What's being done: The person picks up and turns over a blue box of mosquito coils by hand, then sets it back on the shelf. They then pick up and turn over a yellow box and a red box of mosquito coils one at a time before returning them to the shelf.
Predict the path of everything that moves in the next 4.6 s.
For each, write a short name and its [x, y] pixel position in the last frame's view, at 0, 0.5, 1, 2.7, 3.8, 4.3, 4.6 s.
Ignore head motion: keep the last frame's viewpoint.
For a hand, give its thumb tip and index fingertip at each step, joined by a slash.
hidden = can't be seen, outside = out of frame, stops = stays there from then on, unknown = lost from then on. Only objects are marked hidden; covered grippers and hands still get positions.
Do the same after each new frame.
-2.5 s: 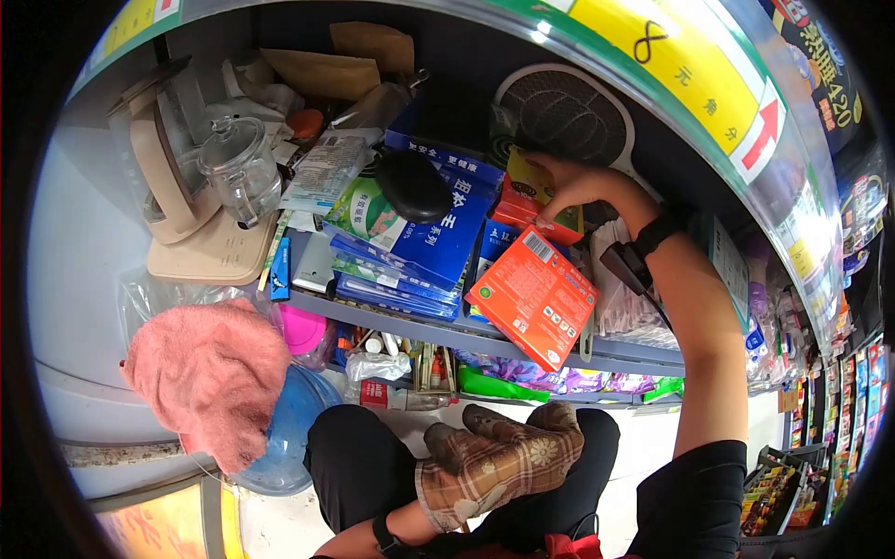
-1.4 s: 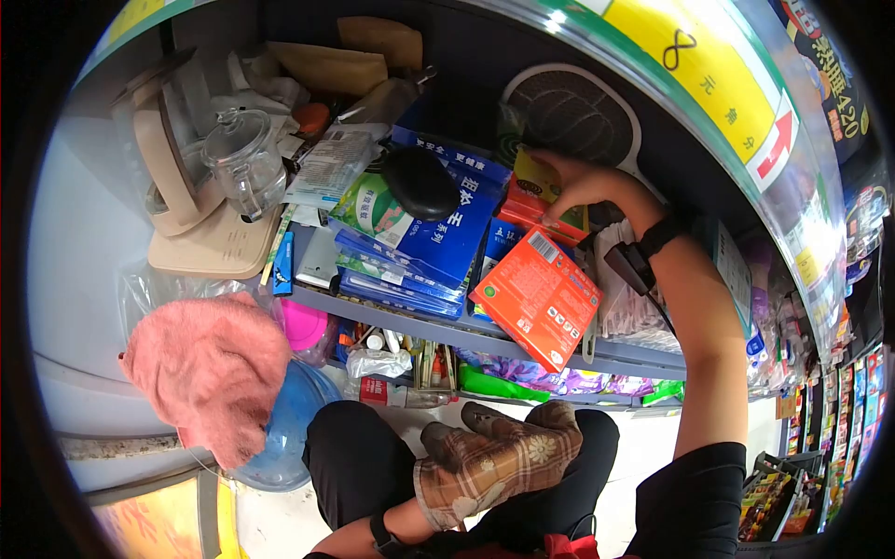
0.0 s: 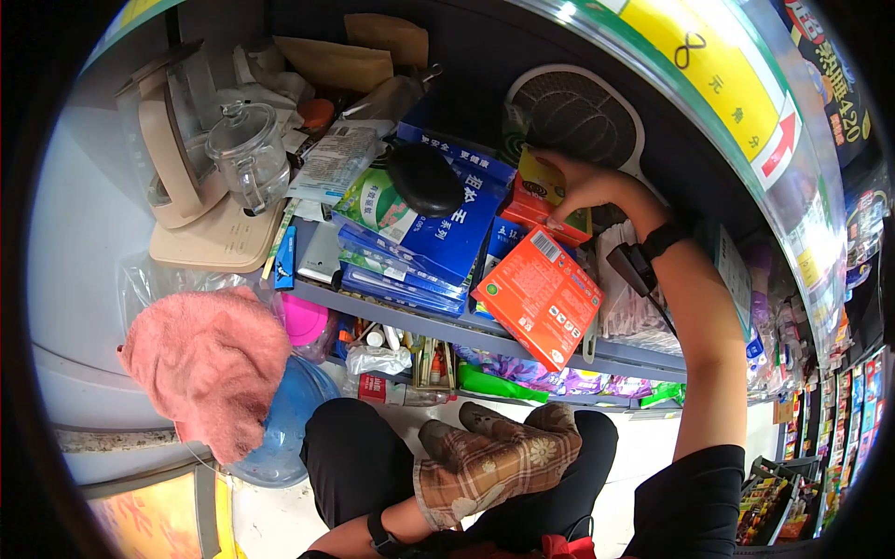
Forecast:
red and yellow mosquito coil box: [538, 298] [538, 298] [538, 298] [536, 285] [488, 441] [504, 418] [486, 431]
left hand: [469, 440]/[482, 433] [469, 443]/[482, 436] [471, 446]/[483, 439] [478, 437]/[485, 429] [467, 436]/[520, 427] [521, 475]/[537, 435] [487, 462]/[530, 430]
right hand: [555, 226]/[536, 154] [555, 226]/[537, 155] [554, 229]/[535, 158] [536, 371]/[540, 320] [504, 546]/[513, 455] [495, 502]/[554, 430] [485, 527]/[550, 459]

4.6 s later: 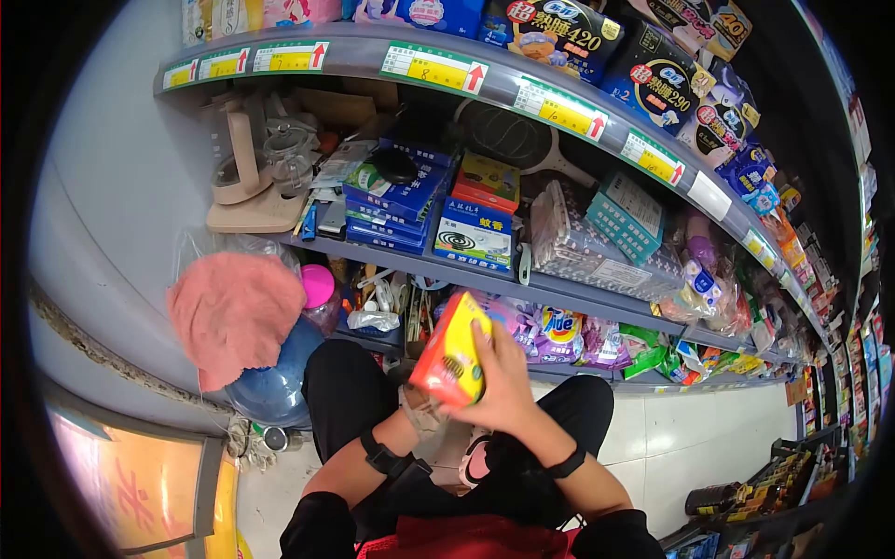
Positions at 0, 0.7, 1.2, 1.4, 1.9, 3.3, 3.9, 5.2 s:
red and yellow mosquito coil box: [453, 352] [461, 366] [487, 222] [502, 176] [502, 166] [490, 172] stops
left hand: [441, 340]/[475, 322] [448, 348]/[473, 332] [498, 371]/[503, 361] [491, 361]/[491, 355] [490, 361]/[493, 350] [483, 356]/[490, 344] [485, 358]/[492, 348] [489, 360]/[495, 344]
right hand: [445, 407]/[481, 322] [461, 421]/[468, 332] [488, 272]/[497, 180] [495, 204]/[496, 140] [495, 181]/[493, 135] [491, 190]/[482, 147] stops

